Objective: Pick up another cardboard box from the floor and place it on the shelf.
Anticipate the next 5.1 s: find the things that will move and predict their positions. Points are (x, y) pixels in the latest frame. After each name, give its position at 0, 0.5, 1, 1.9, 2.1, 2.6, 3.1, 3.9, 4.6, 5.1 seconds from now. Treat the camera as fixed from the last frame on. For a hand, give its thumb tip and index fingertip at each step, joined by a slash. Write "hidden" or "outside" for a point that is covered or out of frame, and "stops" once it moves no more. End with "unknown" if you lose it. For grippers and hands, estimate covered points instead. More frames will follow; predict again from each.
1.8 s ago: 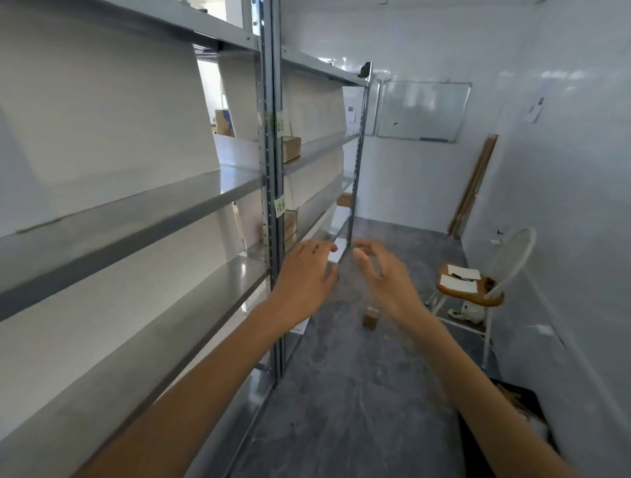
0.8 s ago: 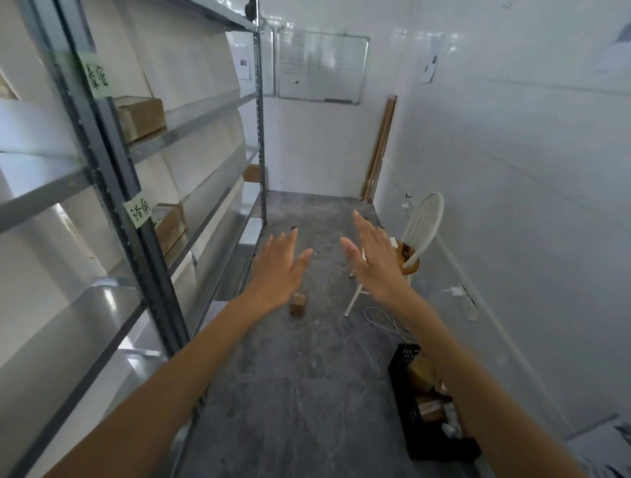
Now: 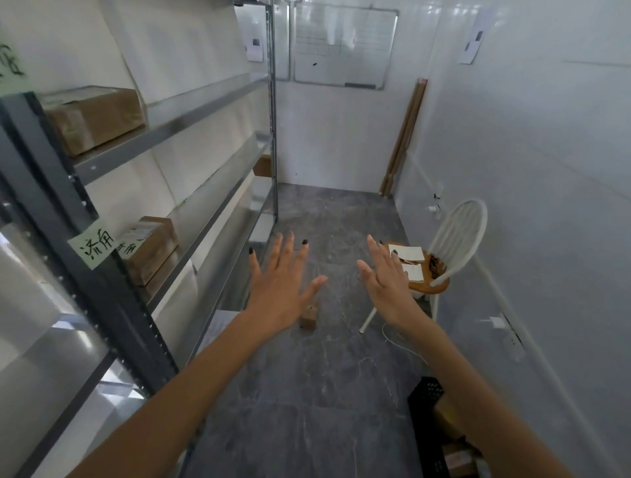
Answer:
small cardboard box with green note: (310, 315) (310, 315) (310, 315) (310, 315) (310, 315) (310, 315) (310, 316) (313, 249) (299, 136) (288, 133)
left hand: (324, 276)/(303, 238) (336, 230)/(322, 211) (334, 205)/(326, 199) (314, 196)/(311, 202) (316, 198)/(313, 205) (303, 256)/(303, 260) (308, 302)/(302, 304) (302, 240)/(303, 241) (300, 122)/(285, 127) (298, 119)/(272, 117)
right hand: (358, 260)/(369, 235) (369, 220)/(376, 207) (361, 202)/(366, 199) (336, 196)/(333, 202) (334, 204)/(332, 211) (325, 258)/(325, 267) (318, 302)/(319, 309) (320, 238)/(319, 239) (315, 124)/(309, 127) (302, 117)/(300, 125)

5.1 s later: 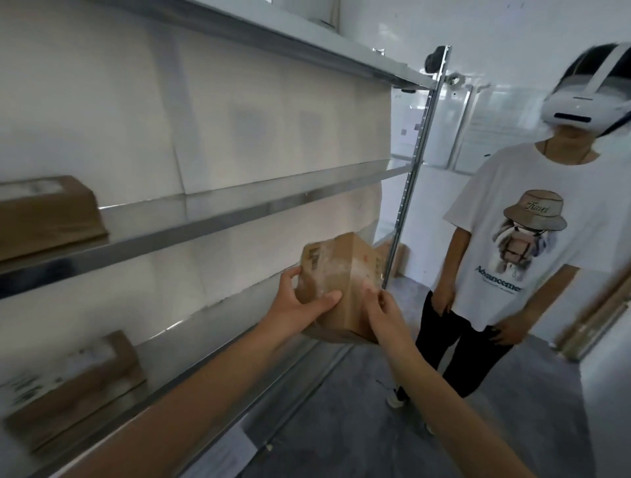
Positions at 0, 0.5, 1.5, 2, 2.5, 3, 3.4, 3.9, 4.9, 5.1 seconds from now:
small cardboard box with green note: (341, 288) (268, 355) hidden hidden hidden hidden hidden hidden hidden hidden
left hand: (340, 289)/(305, 262) (273, 370)/(213, 321) unknown
right hand: (363, 280)/(366, 282) (281, 345)/(301, 323) unknown

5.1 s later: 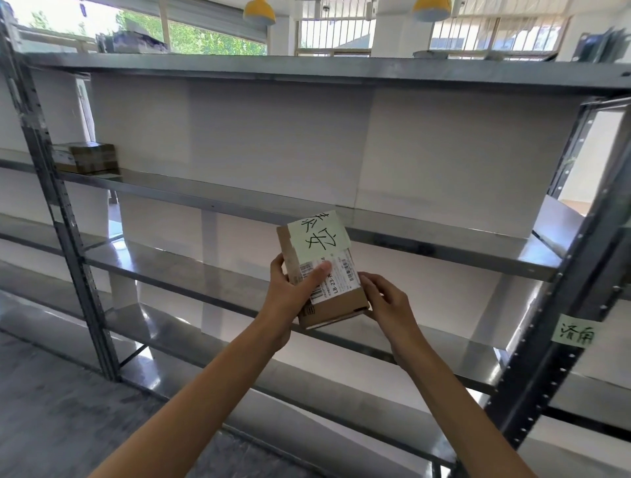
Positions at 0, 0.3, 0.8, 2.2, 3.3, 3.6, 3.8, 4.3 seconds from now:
small cardboard box with green note: (322, 269) (321, 261) (342, 264) (352, 261) (337, 253) (341, 250) (340, 250) (309, 250)
left hand: (331, 268)/(297, 251) (333, 259)/(283, 240) (329, 257)/(292, 232) (320, 254)/(303, 252) (308, 258)/(292, 239) (318, 262)/(296, 239) (323, 264)/(295, 239) (244, 246)/(261, 240)
right hand: (361, 276)/(352, 273) (353, 276)/(348, 262) (374, 277)/(367, 263) (397, 258)/(399, 247) (372, 259)/(384, 240) (339, 258)/(382, 233) (331, 257)/(387, 231) (328, 253)/(353, 233)

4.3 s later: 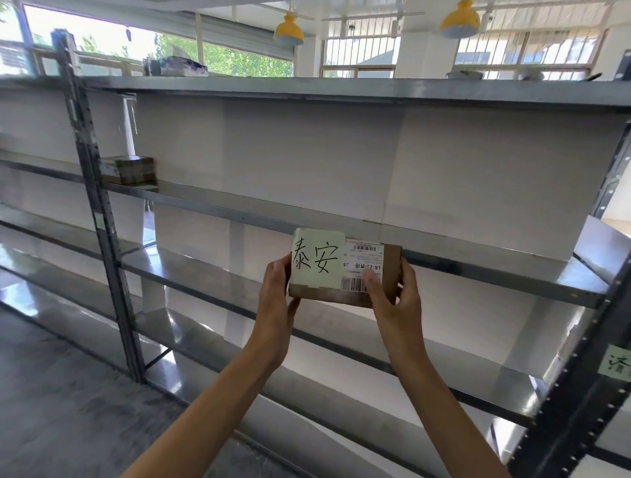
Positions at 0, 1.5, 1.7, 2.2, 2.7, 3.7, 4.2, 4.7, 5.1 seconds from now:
small cardboard box with green note: (345, 268) (142, 294) (143, 277) (138, 258) (108, 241) (85, 228) (105, 223) (123, 228) (126, 228)
left hand: (283, 262)/(298, 256) (75, 300)/(91, 293) (84, 283)/(96, 277) (86, 264)/(98, 259) (61, 242)/(73, 238) (46, 226)/(57, 227) (76, 220)/(84, 223) (99, 226)/(107, 227) (105, 223)/(114, 226)
right hand: (364, 272)/(388, 252) (177, 280)/(178, 271) (177, 264)/(176, 255) (168, 247)/(169, 242) (137, 233)/(139, 228) (109, 221)/(112, 218) (123, 216)/(128, 215) (136, 222)/(141, 222) (136, 225)/(142, 225)

